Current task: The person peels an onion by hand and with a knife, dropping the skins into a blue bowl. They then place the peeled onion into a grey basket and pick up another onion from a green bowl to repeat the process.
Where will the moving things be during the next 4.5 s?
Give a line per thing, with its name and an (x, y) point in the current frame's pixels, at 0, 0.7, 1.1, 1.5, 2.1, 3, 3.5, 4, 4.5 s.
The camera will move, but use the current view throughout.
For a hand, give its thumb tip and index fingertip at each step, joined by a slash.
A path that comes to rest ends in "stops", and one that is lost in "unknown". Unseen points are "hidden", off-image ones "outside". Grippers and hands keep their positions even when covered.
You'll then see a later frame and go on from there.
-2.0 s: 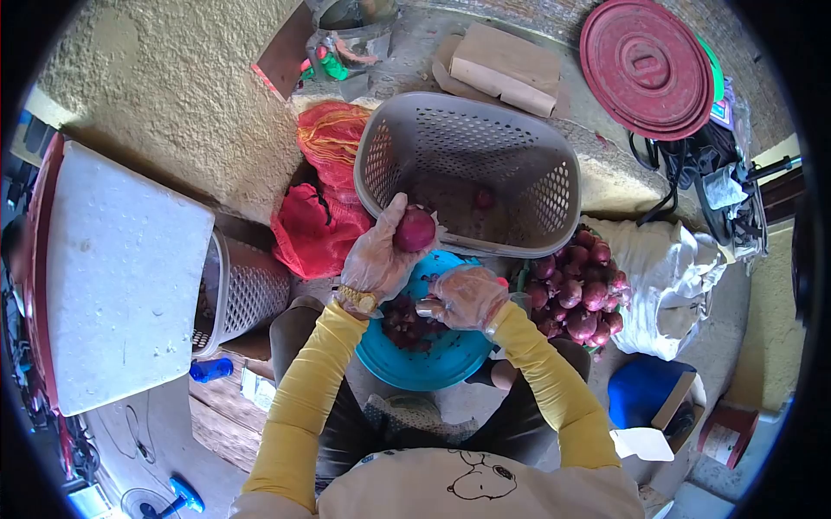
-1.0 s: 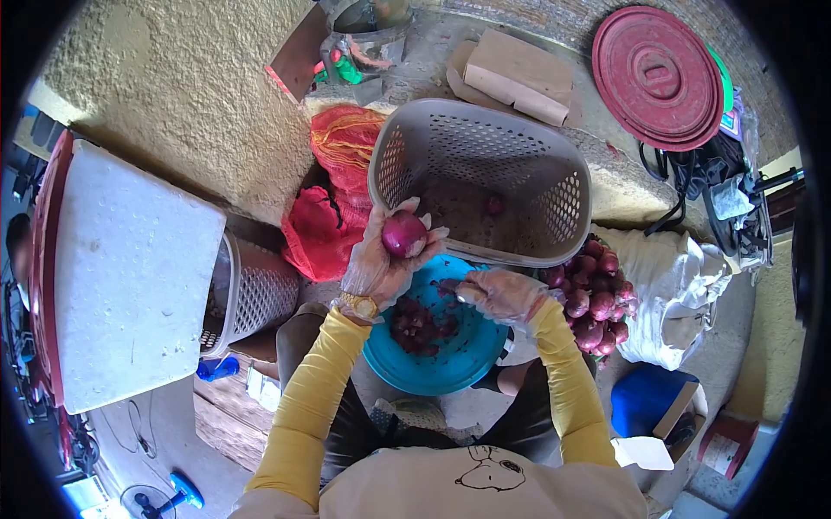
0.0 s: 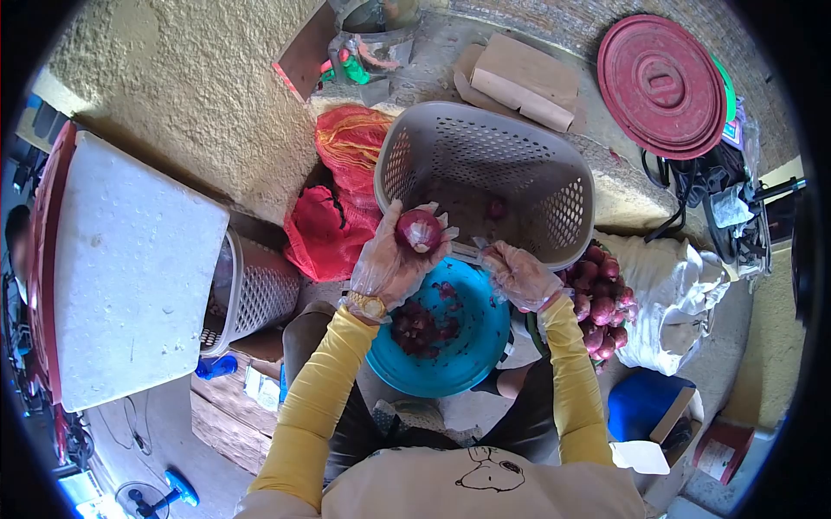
red onion: (419, 231) (435, 240) (443, 247) stops
left hand: (392, 204)/(432, 207) (413, 209)/(445, 215) (453, 253)/(453, 224) (445, 240)/(454, 223) (439, 234)/(448, 218) (460, 263)/(462, 223) (452, 258)/(459, 224) (460, 266)/(463, 222) (454, 263)/(462, 226)
right hand: (485, 264)/(485, 259) (480, 256)/(494, 238) (447, 274)/(480, 250) (451, 269)/(476, 249) (458, 281)/(474, 253) (459, 269)/(482, 253) (457, 275)/(474, 252) (457, 270)/(481, 243) (456, 271)/(461, 261)

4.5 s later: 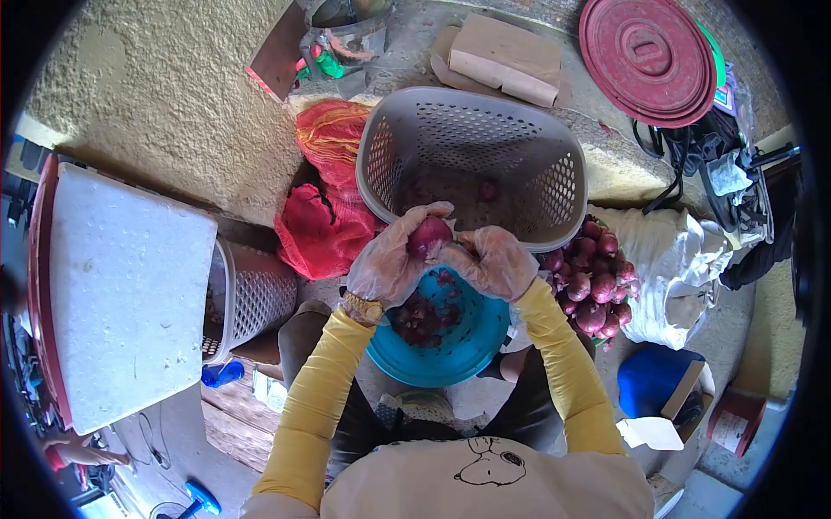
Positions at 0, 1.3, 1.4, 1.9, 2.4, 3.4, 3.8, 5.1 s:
left hand: (440, 251)/(446, 212) (432, 248)/(426, 207) (434, 258)/(429, 206) (412, 257)/(424, 204) (414, 257)/(429, 210) (412, 253)/(426, 211) (431, 246)/(434, 216) (397, 196)/(431, 197)
right hand: (441, 259)/(448, 249) (445, 273)/(479, 226) (444, 277)/(478, 229) (440, 285)/(473, 240) (440, 287)/(476, 242) (443, 278)/(479, 239) (444, 278)/(482, 235) (441, 259)/(483, 229)

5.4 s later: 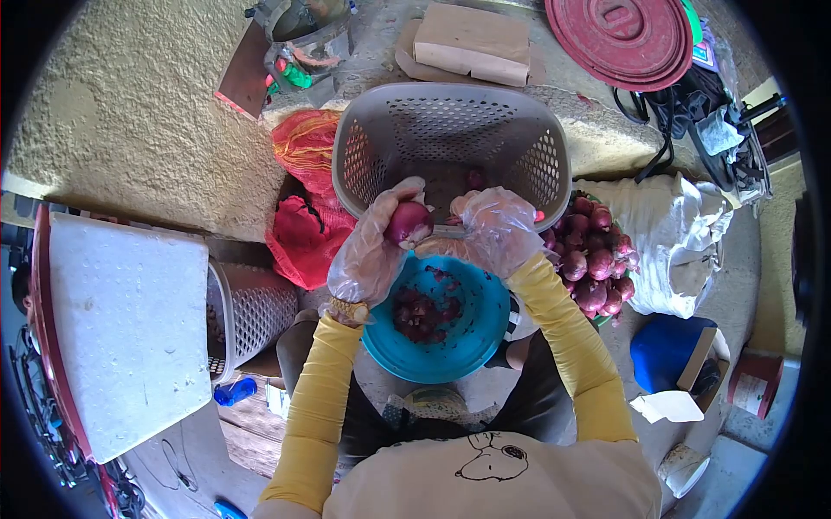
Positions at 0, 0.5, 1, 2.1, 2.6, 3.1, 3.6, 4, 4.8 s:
small knife with red handle: (451, 231) (438, 234) (437, 233) (435, 235) (432, 237) (435, 234) (433, 236) (433, 236) (442, 230)
right hand: (428, 253)/(466, 219) (419, 257)/(451, 229) (416, 259)/(456, 227) (411, 256)/(450, 228) (407, 263)/(440, 226) (408, 255)/(449, 228) (407, 259)/(437, 229) (410, 259)/(441, 227) (413, 252)/(434, 225)

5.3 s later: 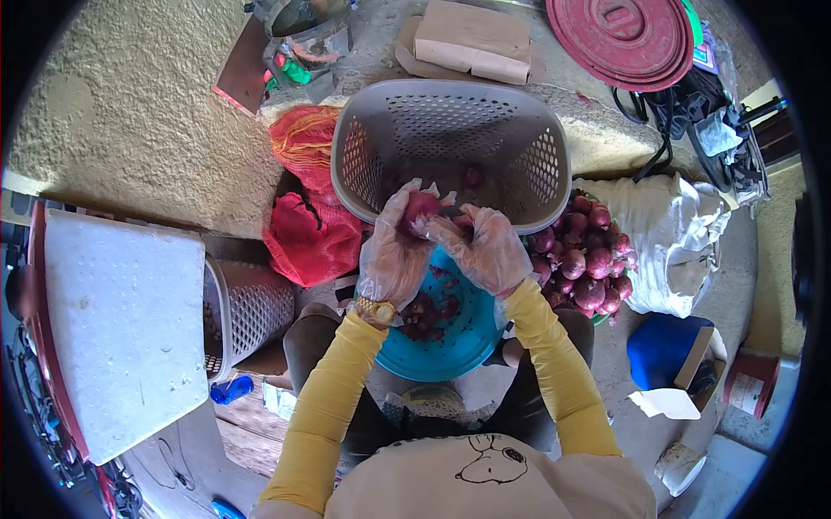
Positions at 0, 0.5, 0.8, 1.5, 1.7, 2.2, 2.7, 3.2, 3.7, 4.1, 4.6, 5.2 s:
red onion: (419, 213) (418, 215) (417, 215) (418, 215) (417, 216) (419, 216) (419, 217) (421, 218) (420, 217) (421, 215) (417, 216) (429, 230)
small knife with red handle: (453, 219) (450, 221) (449, 221) (450, 222) (450, 222) (450, 223) (448, 237) (451, 230) (450, 228) (451, 228) (449, 255) (460, 237)
left hand: (398, 197)/(419, 184) (393, 199)/(416, 180) (393, 199)/(415, 180) (393, 198)/(415, 178) (394, 199)/(416, 179) (393, 200)/(414, 179) (393, 199)/(415, 178) (400, 204)/(416, 181) (406, 205)/(416, 187) (408, 206)/(417, 185) (398, 201)/(412, 178) (414, 206)/(438, 198)
right hand: (430, 233)/(453, 220) (428, 235)/(450, 226) (428, 236)/(450, 227) (431, 234)/(447, 228) (430, 234)/(448, 228) (431, 231)/(440, 234) (428, 250)/(450, 242) (426, 252)/(457, 225) (426, 246)/(453, 226) (430, 242)/(441, 238) (428, 277)/(445, 248) (433, 270)/(471, 233)

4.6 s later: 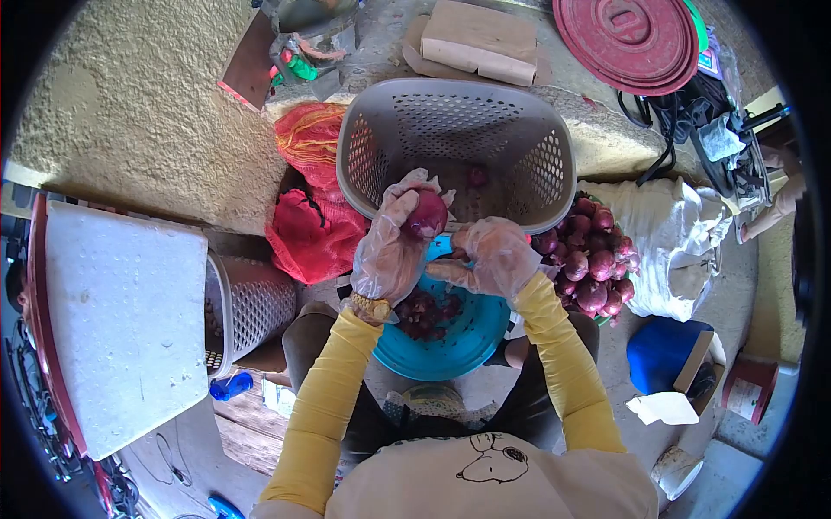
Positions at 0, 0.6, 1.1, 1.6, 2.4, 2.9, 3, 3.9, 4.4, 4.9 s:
red onion: (425, 214) (437, 229) (437, 231) (416, 222) (406, 216) (407, 216) (409, 217) (421, 222) (416, 218) (414, 223)
small knife with red handle: (454, 254) (466, 237) (464, 245) (454, 240) (458, 253) (446, 263) (453, 239) (451, 236) (444, 265) (454, 235)
left hand: (406, 199)/(420, 176) (422, 205)/(445, 197) (438, 245)/(444, 199) (394, 201)/(418, 190) (387, 195)/(406, 182) (390, 201)/(409, 188) (388, 200)/(409, 188) (421, 237)/(423, 194) (414, 208)/(419, 194) (411, 205)/(422, 190)
right hand: (433, 276)/(451, 247) (439, 269)/(478, 233) (438, 268)/(475, 241) (430, 275)/(460, 233) (437, 273)/(464, 247) (427, 292)/(457, 261) (429, 268)/(464, 242) (433, 251)/(454, 229) (431, 287)/(450, 260) (430, 269)/(456, 227)

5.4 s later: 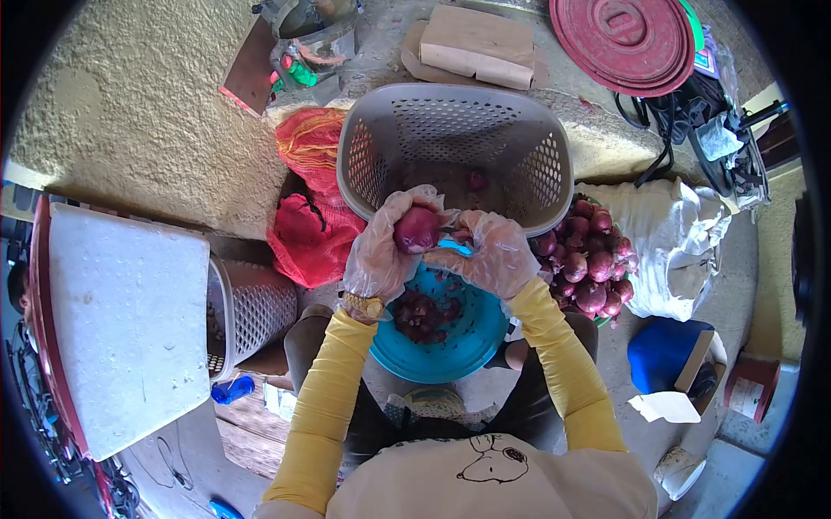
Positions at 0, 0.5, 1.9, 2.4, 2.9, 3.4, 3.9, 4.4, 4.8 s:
small knife with red handle: (453, 231) (458, 230) (453, 233) (452, 233) (452, 231) (452, 231) (451, 233) (452, 239) (453, 250)
left hand: (404, 205)/(423, 192) (421, 223)/(423, 197) (425, 221)/(430, 197) (398, 200)/(423, 193) (399, 201)/(424, 192) (396, 201)/(421, 191) (397, 200)/(425, 189) (397, 198)/(428, 194) (404, 204)/(426, 198)
right hand: (429, 263)/(451, 225) (434, 252)/(465, 225) (426, 259)/(464, 233) (427, 258)/(463, 233) (426, 259)/(464, 234) (427, 254)/(459, 229) (429, 254)/(451, 226) (433, 255)/(459, 248) (435, 264)/(448, 250)

